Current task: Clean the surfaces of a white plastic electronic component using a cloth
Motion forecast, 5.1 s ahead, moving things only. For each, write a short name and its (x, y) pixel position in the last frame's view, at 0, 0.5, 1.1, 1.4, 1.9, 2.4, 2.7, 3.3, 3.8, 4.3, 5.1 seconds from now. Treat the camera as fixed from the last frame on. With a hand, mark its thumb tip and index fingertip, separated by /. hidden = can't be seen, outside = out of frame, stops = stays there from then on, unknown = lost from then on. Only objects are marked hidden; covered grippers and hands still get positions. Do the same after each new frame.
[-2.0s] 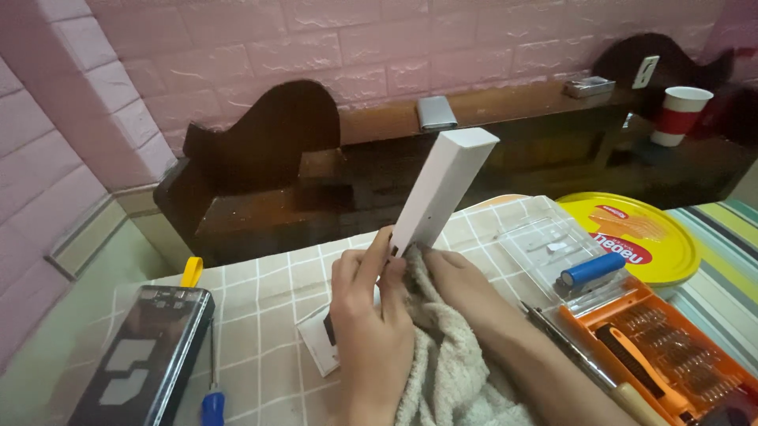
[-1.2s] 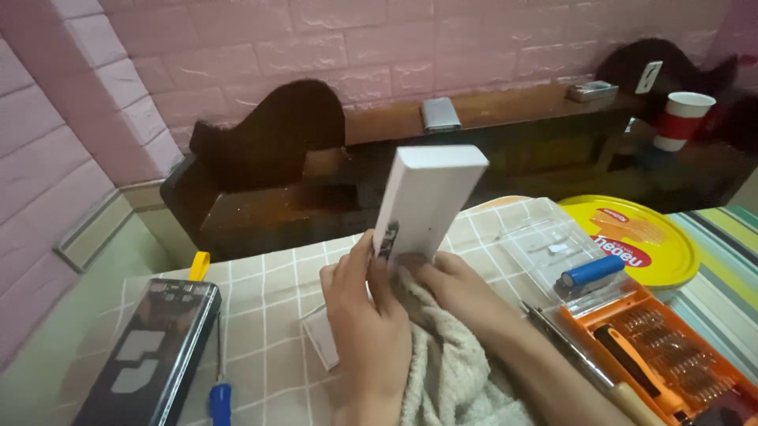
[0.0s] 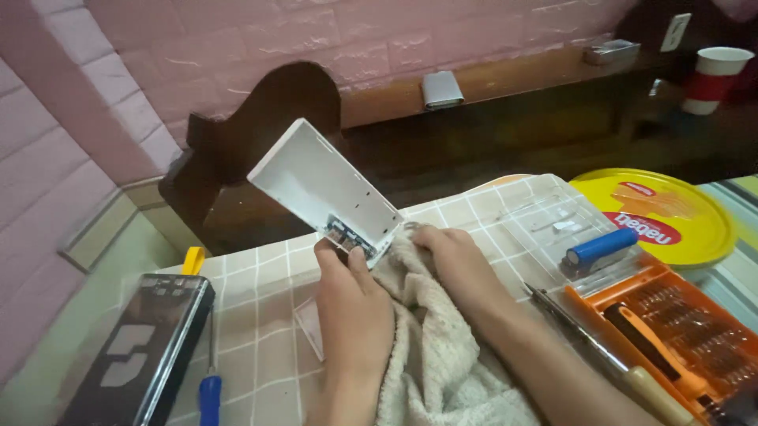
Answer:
white plastic power bank casing: (326, 193) (334, 189) (348, 178) (375, 179) (381, 173) (329, 170) (404, 166) (460, 179) (443, 177) (423, 175) (373, 174)
beige cloth: (431, 337) (430, 342) (431, 355) (441, 366) (442, 355) (435, 336) (440, 349) (447, 353) (445, 349) (443, 342) (436, 343)
left hand: (352, 253)/(348, 236) (375, 252)/(371, 249) (383, 247)/(368, 236) (390, 249)/(380, 235) (388, 250)/(388, 244) (366, 238)/(374, 241) (396, 245)/(392, 226) (426, 256)/(412, 211) (409, 249)/(399, 215) (389, 244)/(396, 243) (353, 242)/(367, 237)
right hand: (418, 239)/(427, 262) (395, 243)/(386, 251) (398, 235)/(404, 248) (403, 240)/(407, 248) (401, 236)/(408, 265) (390, 243)/(379, 233) (398, 242)/(390, 255) (422, 235)/(406, 251) (409, 255)/(391, 257) (409, 229)/(405, 265) (396, 252)/(379, 248)

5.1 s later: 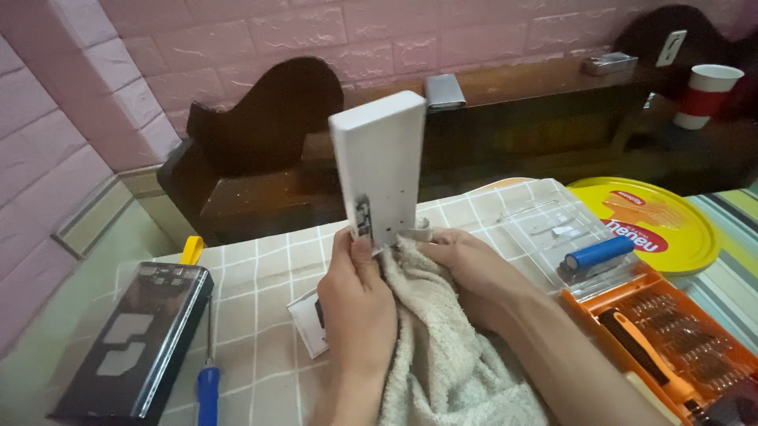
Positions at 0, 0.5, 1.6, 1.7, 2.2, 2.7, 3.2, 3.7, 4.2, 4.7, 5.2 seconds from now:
white plastic power bank casing: (380, 172) (404, 177) (358, 173) (353, 173) (385, 161) (384, 157) (302, 169) (348, 174) (380, 181) (425, 181) (398, 177)
beige cloth: (436, 341) (436, 342) (433, 337) (433, 336) (435, 336) (436, 342) (426, 320) (428, 329) (432, 329) (442, 337) (435, 333)
left hand: (358, 239)/(371, 235) (363, 238)/(377, 232) (358, 241)/(368, 241) (361, 243)/(372, 240) (390, 236)/(396, 235) (412, 244)/(410, 250) (347, 239)/(347, 238) (360, 243)/(358, 240) (375, 246)/(380, 250) (393, 247)/(395, 239) (379, 247)/(383, 249)
right hand: (400, 250)/(382, 246) (403, 244)/(397, 256) (404, 238)/(381, 238) (417, 258)/(419, 251) (397, 237)/(392, 258) (406, 222)/(424, 262) (417, 212)/(394, 247) (400, 228)/(390, 239) (393, 241)/(386, 236) (395, 231)/(410, 272) (397, 243)/(391, 242)

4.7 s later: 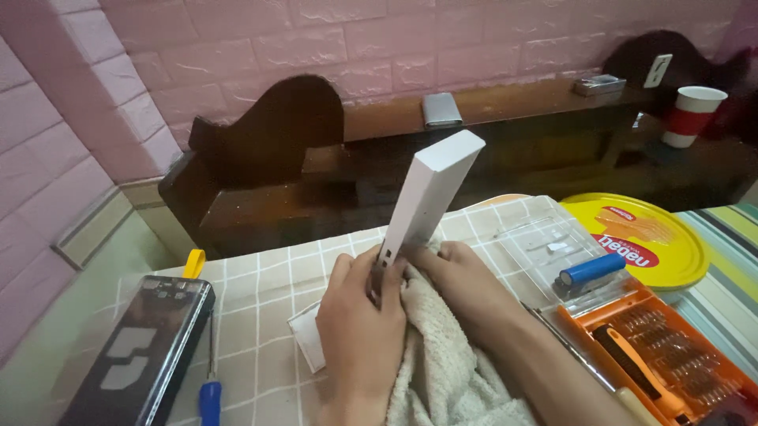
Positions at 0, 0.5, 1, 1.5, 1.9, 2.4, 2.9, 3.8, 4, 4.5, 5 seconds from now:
white plastic power bank casing: (426, 198) (400, 193) (391, 193) (435, 197) (394, 197) (417, 201) (426, 195) (409, 195) (455, 221) (419, 198) (366, 204)
beige cloth: (443, 351) (436, 347) (434, 348) (440, 349) (433, 347) (442, 356) (445, 364) (439, 359) (443, 358) (433, 336) (427, 328)
left hand: (395, 262)/(397, 254) (381, 261)/(385, 263) (382, 261)/(383, 260) (404, 261)/(407, 251) (381, 257)/(377, 258) (389, 259)/(392, 252) (393, 257)/(398, 266) (388, 258)/(391, 257) (403, 265)/(409, 254) (390, 255)/(378, 250) (376, 251)/(372, 280)
right hand: (397, 246)/(411, 287) (399, 258)/(392, 257) (423, 261)/(396, 253) (399, 244)/(397, 265) (405, 268)/(405, 260) (396, 276)/(384, 265) (404, 265)/(389, 265) (393, 261)/(384, 275) (409, 265)/(405, 276) (407, 247)/(419, 271) (425, 232)/(410, 250)

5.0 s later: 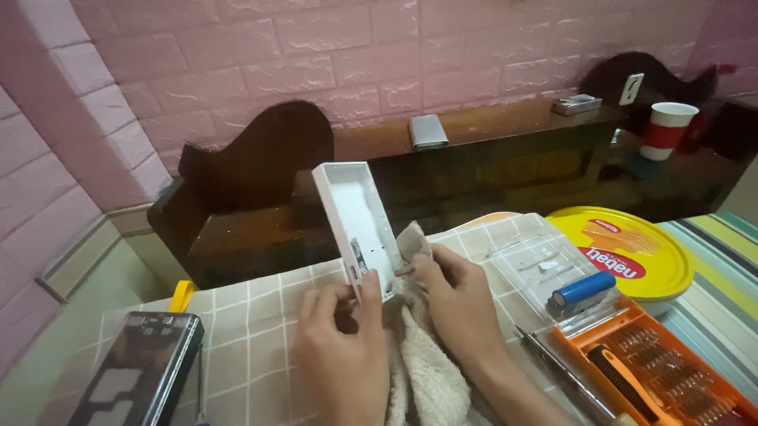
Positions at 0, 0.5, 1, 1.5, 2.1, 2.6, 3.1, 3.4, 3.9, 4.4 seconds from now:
white plastic power bank casing: (358, 230) (370, 227) (418, 217) (410, 220) (399, 233) (431, 230) (431, 235) (414, 245) (439, 259) (326, 253)
beige cloth: (424, 355) (428, 358) (442, 370) (437, 353) (436, 349) (439, 358) (439, 354) (439, 352) (451, 372) (430, 352)
left hand: (370, 277)/(366, 307) (372, 277)/(366, 309) (428, 293)/(398, 261) (392, 286)/(389, 288) (356, 282)/(349, 265) (382, 286)/(383, 274) (383, 284)/(381, 262) (364, 287)/(358, 261) (426, 296)/(382, 254) (352, 280)/(355, 294)
right hand: (418, 256)/(404, 275) (404, 271)/(385, 248) (412, 265)/(409, 274) (422, 264)/(401, 262) (448, 253)/(445, 283) (428, 266)/(421, 287) (424, 285)/(409, 274) (448, 273)/(435, 259) (444, 276)/(431, 266) (425, 270)/(401, 265)

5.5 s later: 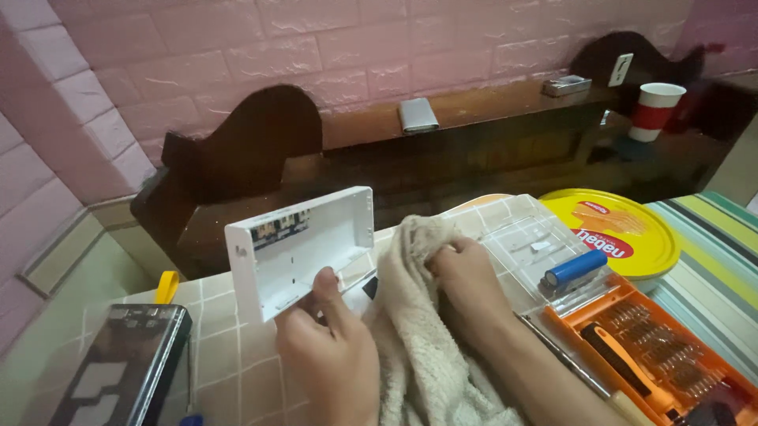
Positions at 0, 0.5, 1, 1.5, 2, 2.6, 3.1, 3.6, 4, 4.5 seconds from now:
white plastic power bank casing: (302, 251) (321, 235) (316, 237) (373, 215) (373, 210) (363, 205) (355, 202) (421, 209) (422, 206) (435, 224)
beige cloth: (424, 334) (426, 348) (423, 351) (435, 361) (433, 359) (432, 359) (429, 361) (439, 369) (439, 366) (443, 373)
left hand: (322, 275)/(336, 314) (329, 273)/(313, 260) (326, 276)/(312, 261) (391, 269)/(382, 280) (393, 277)/(396, 282) (398, 273)/(391, 281) (381, 268)/(369, 261) (405, 281)/(389, 236) stops
right hand: (423, 255)/(405, 255) (407, 260)/(426, 218) (402, 264)/(390, 275) (407, 273)/(397, 266) (418, 279)/(398, 270) (414, 256)/(398, 267) (412, 271)/(397, 255) (417, 277)/(401, 252) (427, 267)/(420, 275) (420, 292)/(400, 267)

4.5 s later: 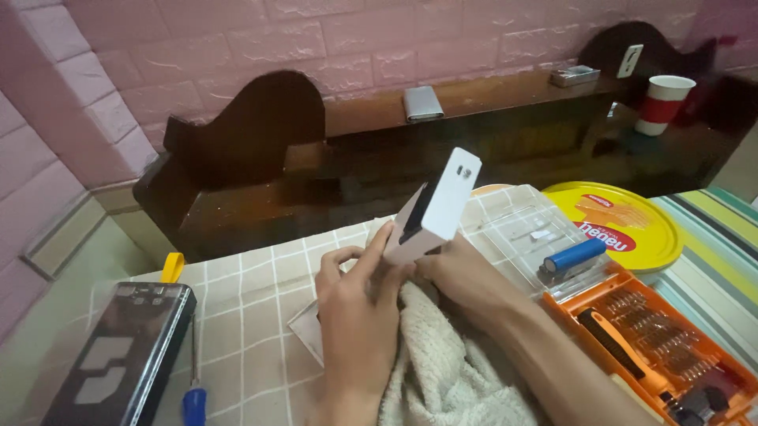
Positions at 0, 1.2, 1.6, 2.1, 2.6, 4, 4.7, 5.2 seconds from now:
white plastic power bank casing: (435, 209) (359, 195) (370, 195) (362, 193) (405, 196) (386, 210) (386, 212) (398, 215)
beige cloth: (439, 355) (429, 344) (433, 357) (434, 323) (435, 345) (427, 339) (428, 336) (433, 346)
left hand: (403, 267)/(389, 225) (364, 247)/(367, 261) (394, 260)/(352, 220) (365, 247)/(368, 240) (408, 261)/(382, 220) (377, 261)/(371, 239) (376, 262)/(381, 254) (395, 266)/(385, 233)
right hand: (419, 276)/(400, 252) (403, 270)/(377, 260) (402, 267)/(396, 277) (427, 205)/(402, 224) (393, 275)/(376, 242) (413, 261)/(391, 257) (429, 248)/(412, 263) (418, 271)/(388, 248)

